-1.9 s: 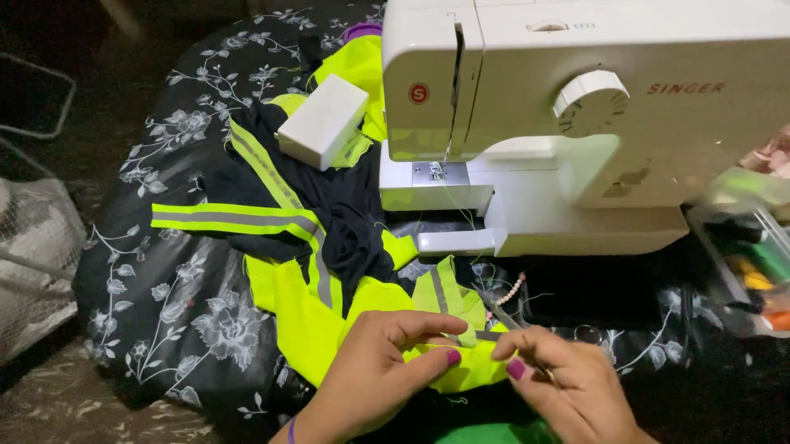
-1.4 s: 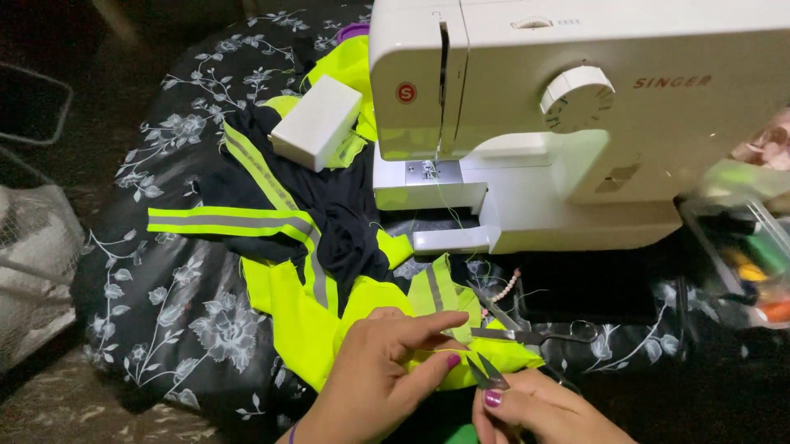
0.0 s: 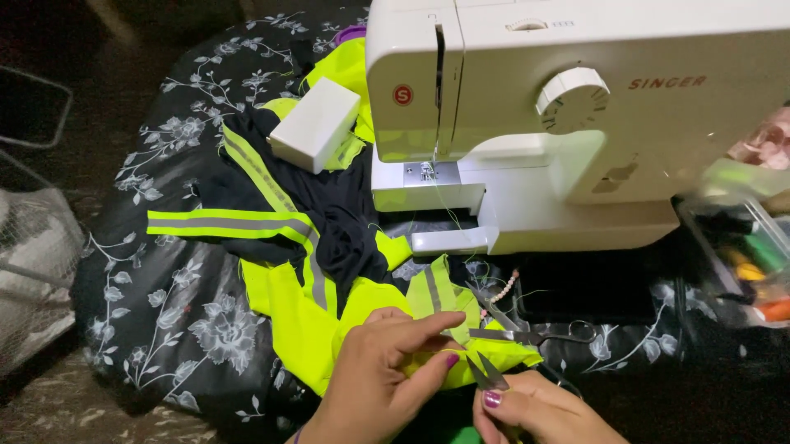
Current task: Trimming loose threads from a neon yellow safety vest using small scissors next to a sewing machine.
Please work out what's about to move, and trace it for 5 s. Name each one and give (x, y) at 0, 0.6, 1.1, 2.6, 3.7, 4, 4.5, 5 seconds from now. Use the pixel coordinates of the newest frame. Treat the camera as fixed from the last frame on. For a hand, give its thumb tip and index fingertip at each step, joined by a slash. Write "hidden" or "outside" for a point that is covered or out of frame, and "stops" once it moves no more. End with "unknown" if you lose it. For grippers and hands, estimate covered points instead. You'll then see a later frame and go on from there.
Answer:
small thread snips: (496, 390) (496, 390) (495, 387) (502, 379) (489, 367) (488, 366) (499, 371) (491, 369)
left hand: (455, 354)/(466, 318) (456, 354)/(467, 320) (458, 355)/(469, 321) (432, 349)/(450, 347) (466, 354)/(464, 334) (463, 353)/(462, 356) (457, 344)/(462, 344) (458, 345)/(465, 345)
right hand: (481, 396)/outside (479, 396)/outside (477, 391)/(488, 442) (482, 378)/(500, 433) (473, 363)/(485, 414) (473, 362)/(483, 413) (480, 370)/(499, 417) (473, 371)/(490, 416)

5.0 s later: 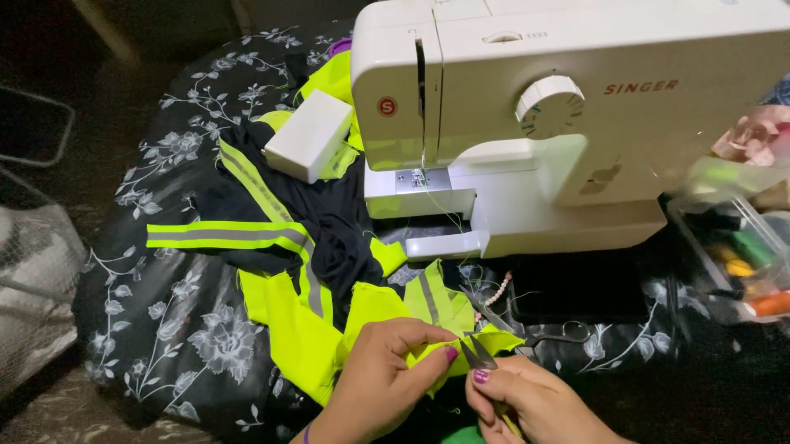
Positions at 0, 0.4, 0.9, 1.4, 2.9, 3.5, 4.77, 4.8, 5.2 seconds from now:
small thread snips: (486, 371) (489, 372) (486, 374) (486, 367) (492, 363) (487, 363) (486, 360) (487, 360) (497, 349)
left hand: (452, 348)/(460, 347) (447, 341)/(458, 343) (445, 340)/(457, 344) (450, 344)/(457, 344) (438, 339)/(458, 340) (441, 337)/(455, 338) (439, 337)/(455, 338) (439, 336)/(455, 338) (460, 347)/(475, 344)
right hand: (469, 374)/(487, 418) (473, 375)/(492, 419) (468, 376)/(489, 421) (467, 364)/(483, 411) (476, 362)/(491, 405) (469, 359)/(486, 404) (471, 356)/(484, 399) (471, 356)/(484, 398) (479, 341)/(486, 384)

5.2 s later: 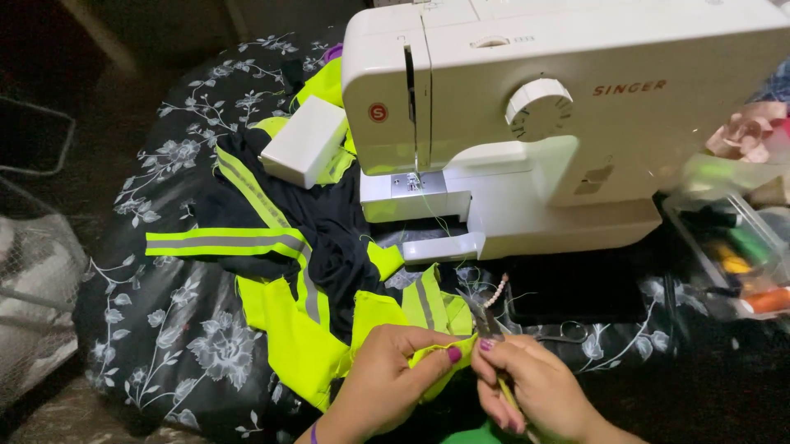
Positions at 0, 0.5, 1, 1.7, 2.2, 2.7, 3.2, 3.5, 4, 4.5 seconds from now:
small thread snips: (495, 350) (486, 368) (487, 368) (483, 361) (484, 366) (488, 356) (484, 366) (518, 342) (488, 359) (512, 345)
left hand: (457, 349)/(472, 346) (450, 340)/(464, 334) (449, 340)/(465, 334) (445, 340)/(461, 333) (438, 334)/(462, 331) (443, 344)/(462, 340) (440, 337)/(460, 336) (440, 340)/(460, 341) (450, 347)/(464, 350) (444, 343)/(461, 354)
right hand: (477, 342)/(484, 385) (468, 363)/(483, 407) (471, 364)/(486, 408) (466, 358)/(475, 399) (466, 363)/(482, 409) (471, 357)/(483, 399) (465, 363)/(480, 408) (482, 348)/(478, 358) (466, 344)/(465, 340) (488, 329)/(481, 326)

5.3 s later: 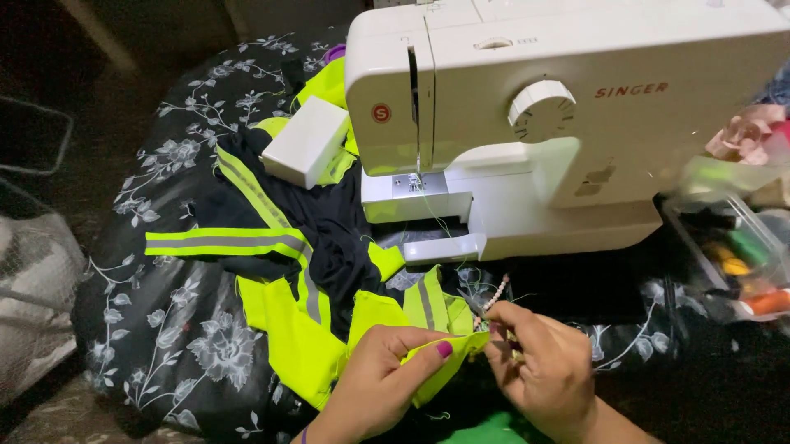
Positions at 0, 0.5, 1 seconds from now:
left hand: (449, 345)/(464, 360) (440, 338)/(452, 355) (416, 322)/(424, 345)
right hand: (489, 331)/(484, 315) (484, 339)/(477, 342) (506, 347)/(492, 349)

